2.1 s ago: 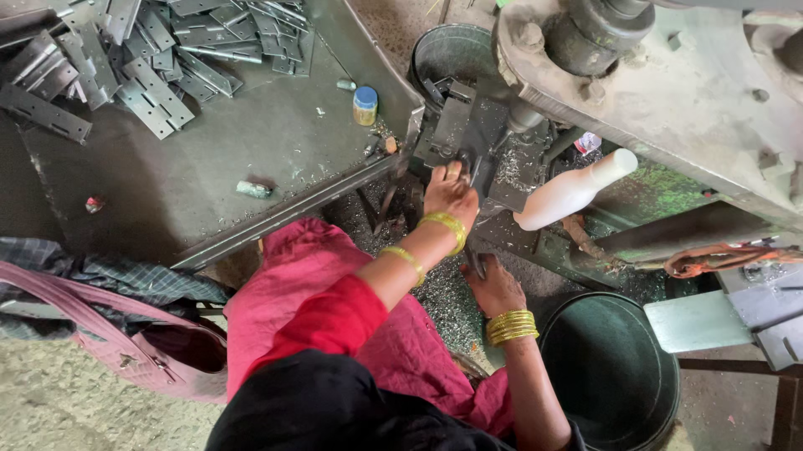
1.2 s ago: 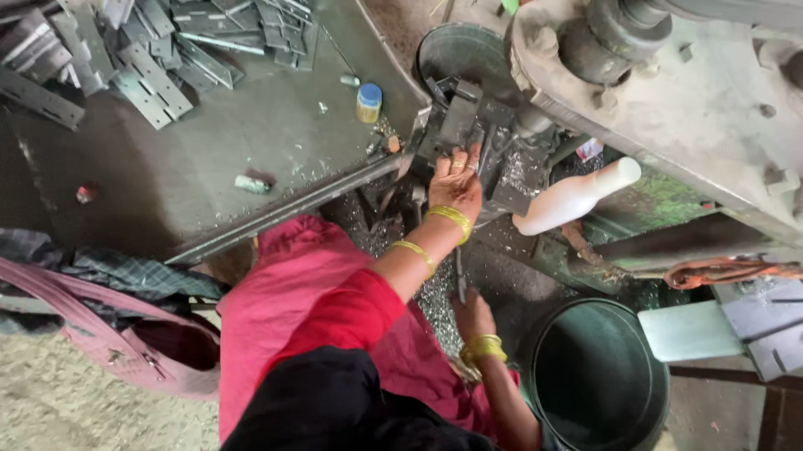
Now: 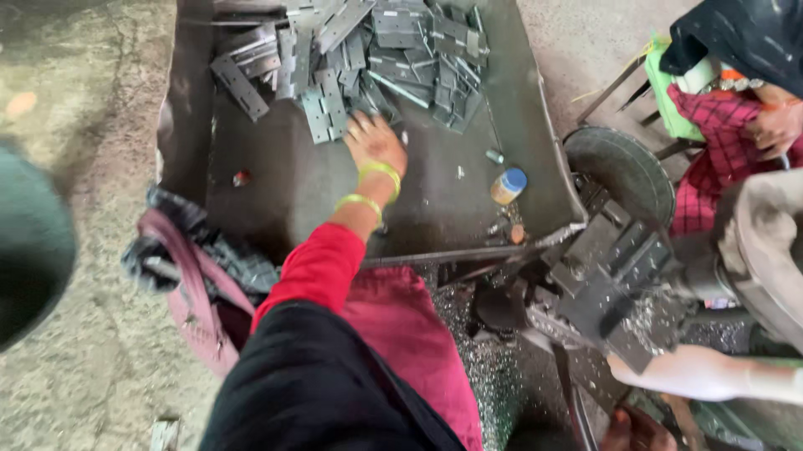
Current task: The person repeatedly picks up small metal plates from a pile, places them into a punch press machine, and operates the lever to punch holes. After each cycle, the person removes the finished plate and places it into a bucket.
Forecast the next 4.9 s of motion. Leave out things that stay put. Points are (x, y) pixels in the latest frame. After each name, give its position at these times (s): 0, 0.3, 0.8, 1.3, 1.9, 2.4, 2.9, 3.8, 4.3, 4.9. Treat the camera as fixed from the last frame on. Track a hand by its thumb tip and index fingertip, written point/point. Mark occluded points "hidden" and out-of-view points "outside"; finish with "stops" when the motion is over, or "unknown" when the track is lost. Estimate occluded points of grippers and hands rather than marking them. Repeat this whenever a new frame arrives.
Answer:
metal machine lever: (573, 401) (563, 401) (560, 374) (558, 377) (540, 368) (530, 369) (532, 378) (535, 382) (523, 391) (547, 379)
steel hinge plate: hidden (358, 110) (505, 196) (625, 274) (644, 253) (651, 255) (653, 258) (651, 257) (648, 258) (651, 272)
left hand: (400, 130)/(367, 108) (372, 120)/(358, 107) (475, 197)/(483, 187) (572, 322)/(582, 294) (577, 301)/(582, 295) (593, 297)/(598, 289) (580, 279)/(582, 280) (603, 286)/(610, 262) (613, 284)/(618, 260) (639, 337)/(661, 329)
right hand: (631, 404)/(639, 414) (605, 371)/(613, 376) (581, 398)/(590, 400) (553, 384)/(572, 384) (525, 388)/(533, 398) (520, 386)/(529, 398) (519, 387)/(525, 396) (514, 386)/(522, 394) (508, 396)/(520, 404) (534, 393)/(554, 397)

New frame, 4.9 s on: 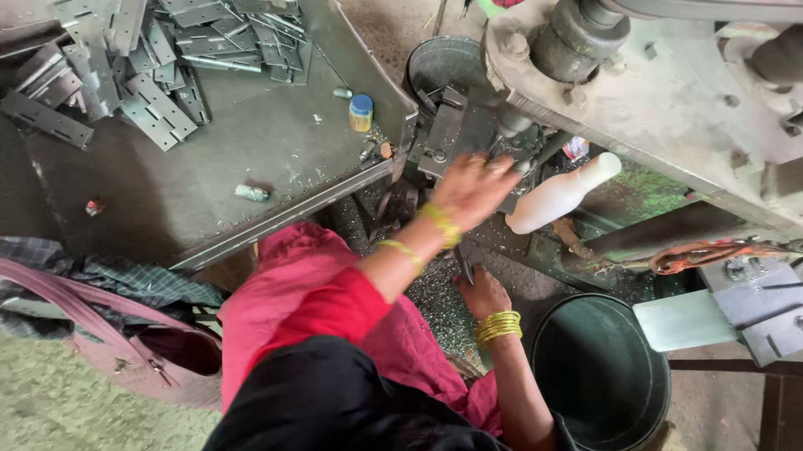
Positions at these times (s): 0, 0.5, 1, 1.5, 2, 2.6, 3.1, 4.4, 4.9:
metal machine lever: (463, 263) (469, 270) (461, 272) (455, 274) (461, 278) (463, 271) (474, 268) (464, 282) (467, 270)
steel hinge plate: (158, 111) (158, 111) (158, 111) (158, 111) (158, 111) (158, 111) (164, 87) (483, 147) (480, 137)
left hand: (496, 189)/(507, 176) (462, 198)/(463, 190) (455, 184)/(452, 188) (466, 175)/(464, 172) (455, 165)/(456, 143) (414, 156)/(418, 138) (221, 147)/(213, 139) (460, 188)/(460, 171) (465, 181)/(464, 162)
right hand: (455, 277)/(474, 273) (458, 286)/(479, 283) (454, 288)/(465, 290) (452, 287)/(463, 286) (456, 292)/(467, 298) (460, 290)/(470, 300) (468, 285)/(480, 287) (458, 292)/(473, 294) (454, 292)/(466, 297)

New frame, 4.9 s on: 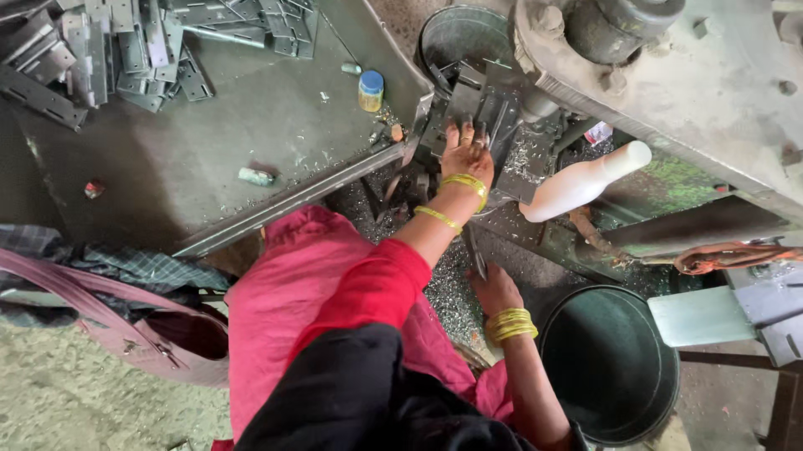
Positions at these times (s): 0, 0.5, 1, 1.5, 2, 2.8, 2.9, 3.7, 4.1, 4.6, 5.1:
steel hinge plate: (499, 119) (498, 102) (484, 150) (499, 117) (495, 115) (496, 109) (500, 113) hidden hidden hidden hidden
steel hinge plate: hidden hidden hidden hidden hidden hidden hidden hidden (151, 101) (468, 158) (496, 120)
left hand: (478, 165)/(478, 144) (482, 139)/(482, 117) (460, 202)/(469, 185) (498, 161)/(504, 155) (477, 179)/(472, 180) (487, 152)/(487, 123) (489, 154)/(490, 125) (173, 109)/(171, 105) (151, 127)/(146, 113) (439, 158)/(442, 129) (473, 185)/(470, 164)
right hand: (463, 280)/(476, 285) (465, 281)/(477, 283) (487, 255)/(502, 246) (474, 261)/(492, 254) (463, 282)/(473, 284) (465, 277)/(478, 285) (462, 277)/(475, 285) (532, 249)/(536, 253) (535, 249)/(543, 250) (488, 259)/(501, 249) (472, 264)/(492, 251)

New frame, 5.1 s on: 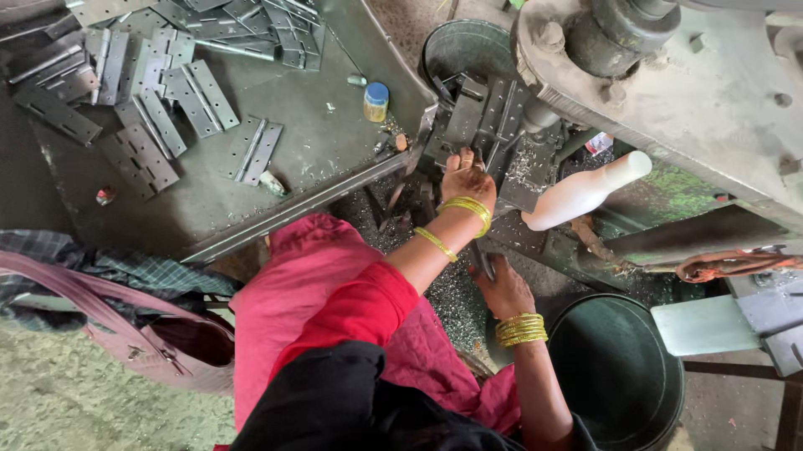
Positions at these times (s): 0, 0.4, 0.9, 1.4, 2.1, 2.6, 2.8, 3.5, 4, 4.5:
metal machine lever: (483, 259) (471, 267) (470, 271) (480, 263) (477, 267) (481, 259) (481, 261) (466, 264) (469, 273) (476, 262)
left hand: (476, 191)/(473, 171) (480, 180)/(478, 163) (481, 172)/(481, 151) (489, 152)/(487, 133) (489, 197)/(493, 190) (482, 191)/(480, 172) (488, 178)/(485, 173) (470, 178)/(471, 176) (474, 178)/(473, 165) (481, 175)/(483, 156)
right hand: (473, 269)/(492, 258) (462, 285)/(475, 289) (464, 288)/(479, 291) (469, 293)/(477, 295) (470, 277)/(488, 269) (467, 274)/(491, 264) (468, 281)/(484, 277) (463, 279)/(474, 283) stops

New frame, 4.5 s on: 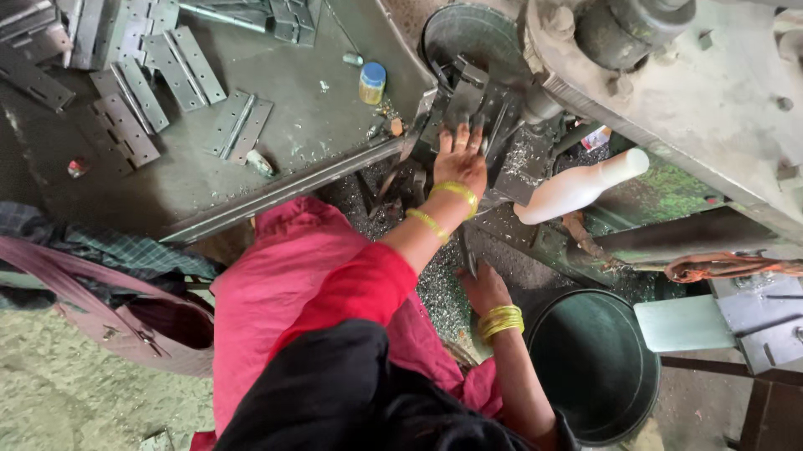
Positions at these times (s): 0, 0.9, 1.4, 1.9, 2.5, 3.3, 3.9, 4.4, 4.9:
metal machine lever: (468, 253) (455, 260) (456, 264) (468, 252) (467, 255) (452, 258) (470, 250) stops
steel hinge plate: (498, 123) (491, 116) (505, 105) (495, 127) (484, 138) (442, 109) hidden hidden hidden
steel hinge plate: (238, 127) (238, 127) (238, 127) (238, 127) (238, 127) (238, 127) (232, 101) (492, 186) (502, 164)
left hand: (475, 165)/(477, 146) (477, 162)/(473, 153) (478, 130)/(477, 103) (480, 171)/(475, 141) (469, 182)/(470, 166) (451, 148)/(454, 128) (234, 113)/(221, 102) (481, 165)/(485, 155) (475, 193)/(469, 177)
right hand: (455, 276)/(467, 278) (451, 277)/(464, 278) (442, 276)/(453, 281) (458, 269)/(479, 264) (461, 274)/(477, 263) (454, 278)/(472, 264) (464, 267)/(484, 253) (464, 268)/(486, 255) (460, 274)/(483, 263)

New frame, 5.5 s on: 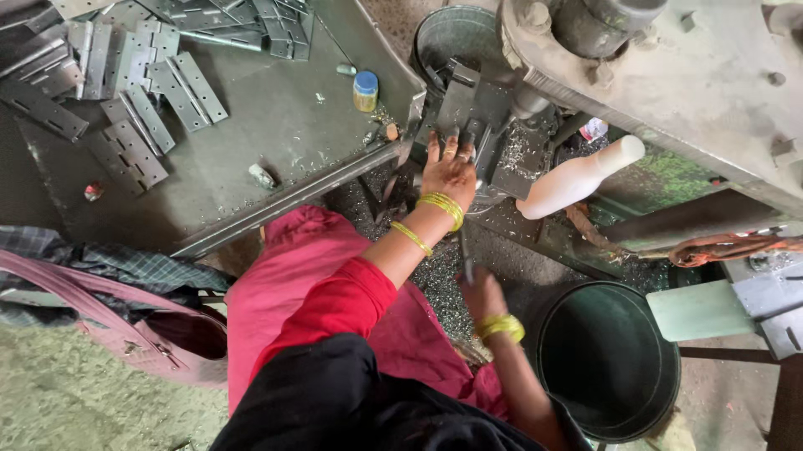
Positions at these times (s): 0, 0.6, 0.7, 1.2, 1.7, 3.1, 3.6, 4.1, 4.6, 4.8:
steel hinge plate: (487, 125) (499, 119) (485, 127) (490, 113) (491, 103) (486, 123) (488, 126) (490, 126) (490, 116) (494, 114)
left hand: (465, 175)/(461, 173) (463, 173)/(452, 177) (466, 172)/(457, 172) (473, 160)/(471, 146) (482, 141)/(479, 123) (475, 180)/(468, 179) (470, 183)/(472, 167) (470, 167)/(473, 148) (478, 159)/(474, 150) (481, 159)/(476, 147)
right hand: (460, 273)/(471, 279) (457, 277)/(469, 280) (459, 277)/(472, 282) (460, 279)/(471, 282) (460, 281)/(472, 281) (462, 259)/(485, 246) (460, 277)/(474, 282) stops

